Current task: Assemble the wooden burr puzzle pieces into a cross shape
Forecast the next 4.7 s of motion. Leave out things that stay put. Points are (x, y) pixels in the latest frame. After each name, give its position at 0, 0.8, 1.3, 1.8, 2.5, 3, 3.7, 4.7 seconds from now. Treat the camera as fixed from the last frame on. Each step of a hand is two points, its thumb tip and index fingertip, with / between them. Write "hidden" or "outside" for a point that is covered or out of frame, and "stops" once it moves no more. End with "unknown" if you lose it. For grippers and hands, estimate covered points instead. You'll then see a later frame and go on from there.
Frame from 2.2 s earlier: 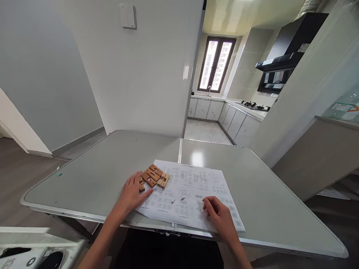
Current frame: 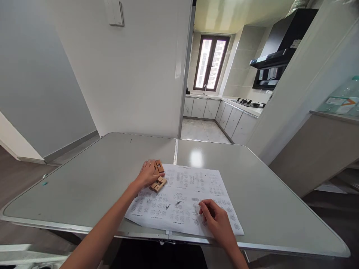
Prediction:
brown notched wooden puzzle piece: hidden (162, 165) (161, 166) (160, 166) (159, 167) (160, 168) (156, 167) (156, 171)

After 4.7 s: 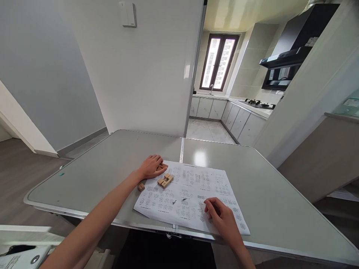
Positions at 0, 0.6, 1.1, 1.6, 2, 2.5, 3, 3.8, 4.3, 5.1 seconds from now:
brown notched wooden puzzle piece: hidden hidden hidden hidden hidden (202, 218) (202, 214) (210, 205) (208, 196) (208, 194)
brown notched wooden puzzle piece: (163, 166) (163, 166) (175, 168) (193, 170) (214, 187) (210, 184) (208, 181) (199, 180) (188, 189) (191, 193)
brown slotted wooden puzzle piece: hidden hidden hidden hidden (218, 190) (216, 189) (214, 189) (200, 199) stops
right hand: (206, 202)/(205, 209) (206, 201)/(206, 209) (207, 201)/(205, 208) (207, 201)/(206, 209) (211, 201)/(209, 210) (208, 205)/(208, 206) (210, 202)/(211, 209) (217, 198)/(216, 203) (217, 199)/(216, 200) (216, 198)/(217, 199)

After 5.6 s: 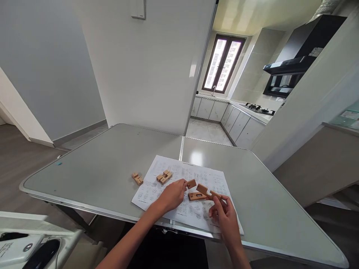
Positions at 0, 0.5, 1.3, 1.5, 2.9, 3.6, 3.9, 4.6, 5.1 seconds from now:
brown notched wooden puzzle piece: (190, 185) (187, 181) (177, 185) (182, 186) stops
brown slotted wooden puzzle piece: (197, 197) (197, 197) (197, 197) (201, 197) (197, 185) (205, 193) (203, 190) (202, 190) (199, 189)
left hand: (187, 184)/(187, 192) (185, 180)/(186, 184) (202, 200)/(199, 192) (204, 200)/(201, 194) (197, 196)/(199, 181) (202, 207)/(208, 187) (202, 207)/(204, 185) (200, 205)/(204, 186) (197, 201)/(200, 185)
right hand: (214, 197)/(214, 197) (214, 197)/(214, 198) (218, 196)/(215, 194) (217, 196)/(216, 196) (214, 197)/(210, 194) (211, 199)/(208, 195) (208, 201)/(205, 196) (209, 200)/(205, 197) (206, 203)/(203, 196)

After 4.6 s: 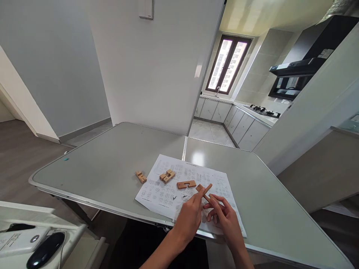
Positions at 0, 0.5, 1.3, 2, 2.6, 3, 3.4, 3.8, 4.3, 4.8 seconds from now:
brown notched wooden puzzle piece: (204, 193) (203, 194) (187, 187) (191, 194) (192, 195) (192, 197) (190, 198) (191, 199) stops
brown notched wooden puzzle piece: (186, 185) (186, 185) (202, 185) (215, 185) (206, 192) (199, 193) (195, 190) (198, 196) (196, 198) (195, 198)
brown slotted wooden puzzle piece: (206, 190) (204, 188) (187, 181) (196, 189) (196, 192) (190, 193) (192, 192) (194, 193) stops
left hand: (202, 204)/(208, 186) (200, 200)/(204, 184) (182, 186)/(185, 181) (189, 186)/(193, 189) (190, 188)/(193, 193) (192, 190)/(194, 194) (187, 185)/(196, 192) (184, 184)/(199, 194) (185, 186)/(201, 195) (185, 185)/(202, 192)
right hand: (212, 200)/(208, 197) (209, 202)/(206, 195) (190, 187)/(190, 185) (215, 174)/(210, 181) (204, 175)/(199, 184) (200, 177)/(193, 180) (197, 197)/(194, 177) (196, 211)/(197, 179) (192, 213)/(193, 182) (189, 212)/(194, 182)

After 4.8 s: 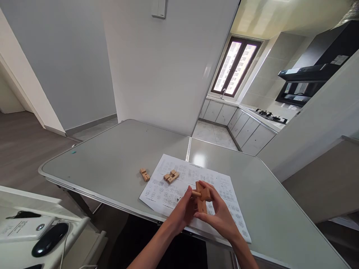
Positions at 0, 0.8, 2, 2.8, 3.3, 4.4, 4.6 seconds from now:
brown notched wooden puzzle piece: (199, 200) (200, 198) (238, 181) stops
brown notched wooden puzzle piece: (201, 198) (202, 196) (238, 181) stops
brown slotted wooden puzzle piece: (202, 194) (203, 193) (238, 181) stops
left hand: (191, 185)/(208, 193) (191, 185)/(206, 191) (216, 213)/(215, 203) (216, 211)/(216, 208) (216, 209)/(216, 208) (150, 179)/(145, 167) (149, 179)/(144, 168)
right hand: (194, 211)/(200, 182) (220, 198)/(217, 191) (238, 184)/(240, 191) (239, 192)/(242, 195) (228, 205)/(227, 203) (228, 206)/(225, 207) (228, 206)/(225, 206)

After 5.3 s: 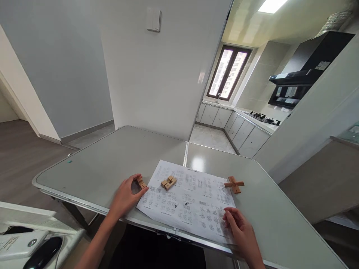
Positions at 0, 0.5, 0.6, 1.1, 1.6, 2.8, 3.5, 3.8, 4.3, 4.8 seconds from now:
right hand: (226, 211)/(224, 212) (227, 211)/(225, 211) (227, 211)/(225, 211) (226, 210)/(224, 211) (226, 210)/(224, 211) (226, 211)/(224, 212) (226, 211)/(224, 212) (226, 211)/(224, 212) (225, 211)/(223, 212) (179, 192)/(180, 183)

